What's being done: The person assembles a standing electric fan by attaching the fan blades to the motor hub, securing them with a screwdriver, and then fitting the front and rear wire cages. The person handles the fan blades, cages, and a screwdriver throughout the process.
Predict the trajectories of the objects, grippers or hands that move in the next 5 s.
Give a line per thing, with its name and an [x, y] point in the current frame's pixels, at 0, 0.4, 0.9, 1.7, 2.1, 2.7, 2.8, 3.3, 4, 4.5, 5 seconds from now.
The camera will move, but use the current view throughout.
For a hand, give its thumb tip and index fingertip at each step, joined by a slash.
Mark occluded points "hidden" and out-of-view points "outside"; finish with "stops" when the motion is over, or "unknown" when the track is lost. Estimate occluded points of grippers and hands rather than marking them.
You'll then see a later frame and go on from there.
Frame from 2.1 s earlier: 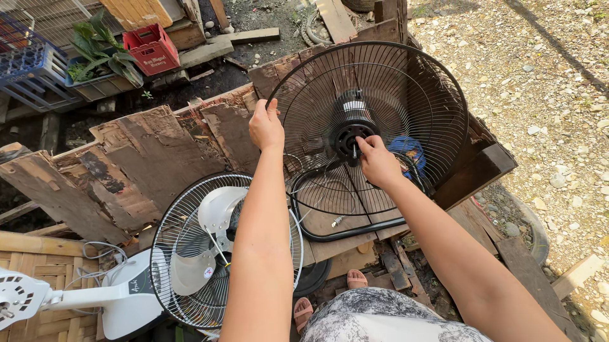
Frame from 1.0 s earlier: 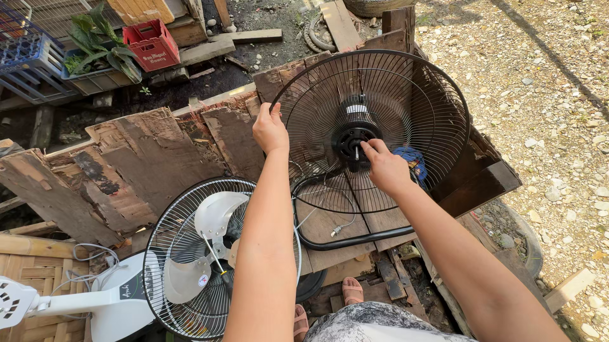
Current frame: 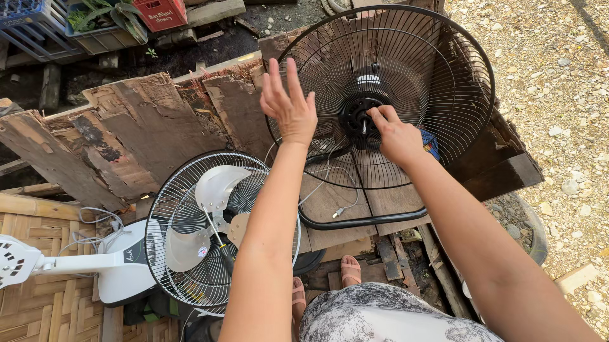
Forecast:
black wire rear fan cage: [379, 97] [379, 97] [373, 97] [365, 88] [376, 90] [373, 87] [372, 85] [374, 89] [374, 89] [381, 95] [380, 96]
black plastic locking nut: [365, 119] [364, 119] [387, 141] [371, 150] [380, 148] [357, 122] [358, 123] [362, 114] [363, 118] stops
left hand: [313, 93]/[290, 64] [360, 120]/[354, 114] [361, 121]/[360, 111] [336, 115]/[352, 101] [342, 115]/[361, 103] [339, 113]/[357, 101] [339, 112]/[357, 98] [344, 111]/[354, 102] [297, 66]/[266, 34] [277, 67]/[275, 65] [277, 68]/[274, 65]
right hand: [389, 137]/[369, 110] [386, 138]/[368, 113] [393, 131]/[386, 119] [384, 152]/[382, 145] [381, 147]/[380, 149] [352, 140]/[362, 124] [347, 142]/[362, 122] [359, 128]/[373, 100] [359, 129]/[372, 105] [356, 131]/[374, 111] [357, 132]/[373, 113]

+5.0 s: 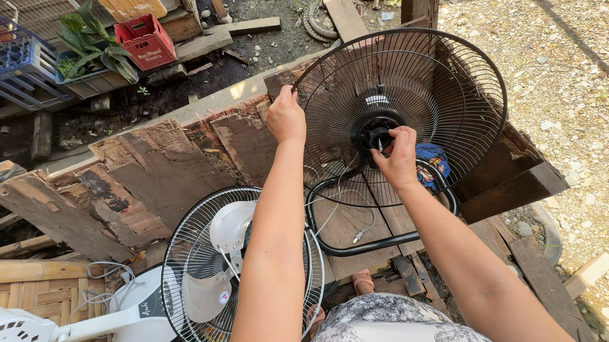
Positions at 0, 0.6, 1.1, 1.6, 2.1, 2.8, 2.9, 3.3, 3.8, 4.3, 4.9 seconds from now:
black plastic locking nut: [381, 139] [379, 137] [380, 137] [377, 134] stops
right hand: [375, 151]/[390, 132] [368, 149]/[388, 128] [367, 141]/[392, 133] [376, 124]/[380, 140] [391, 137]/[383, 144] [389, 148]/[384, 139] [391, 145]/[391, 139] [398, 142]/[398, 127] [393, 140]/[388, 115] [388, 145]/[390, 119] [394, 131]/[385, 139]

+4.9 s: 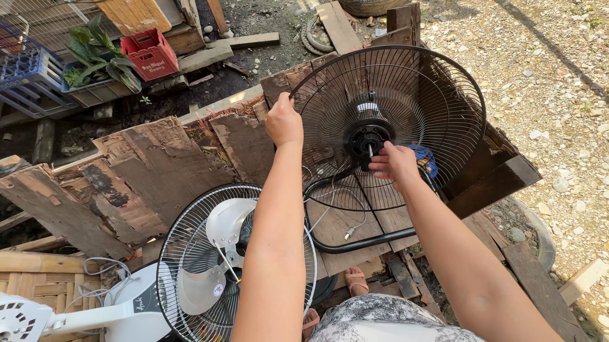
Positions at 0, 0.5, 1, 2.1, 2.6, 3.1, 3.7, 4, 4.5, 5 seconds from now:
right hand: [388, 144]/[380, 152] [377, 151]/[367, 160] [381, 146]/[361, 157] [380, 139]/[360, 152] [372, 152]/[357, 155] [376, 139]/[366, 156] [364, 134]/[374, 157] [367, 157]/[353, 168] [372, 130]/[361, 153] [369, 132]/[377, 152]

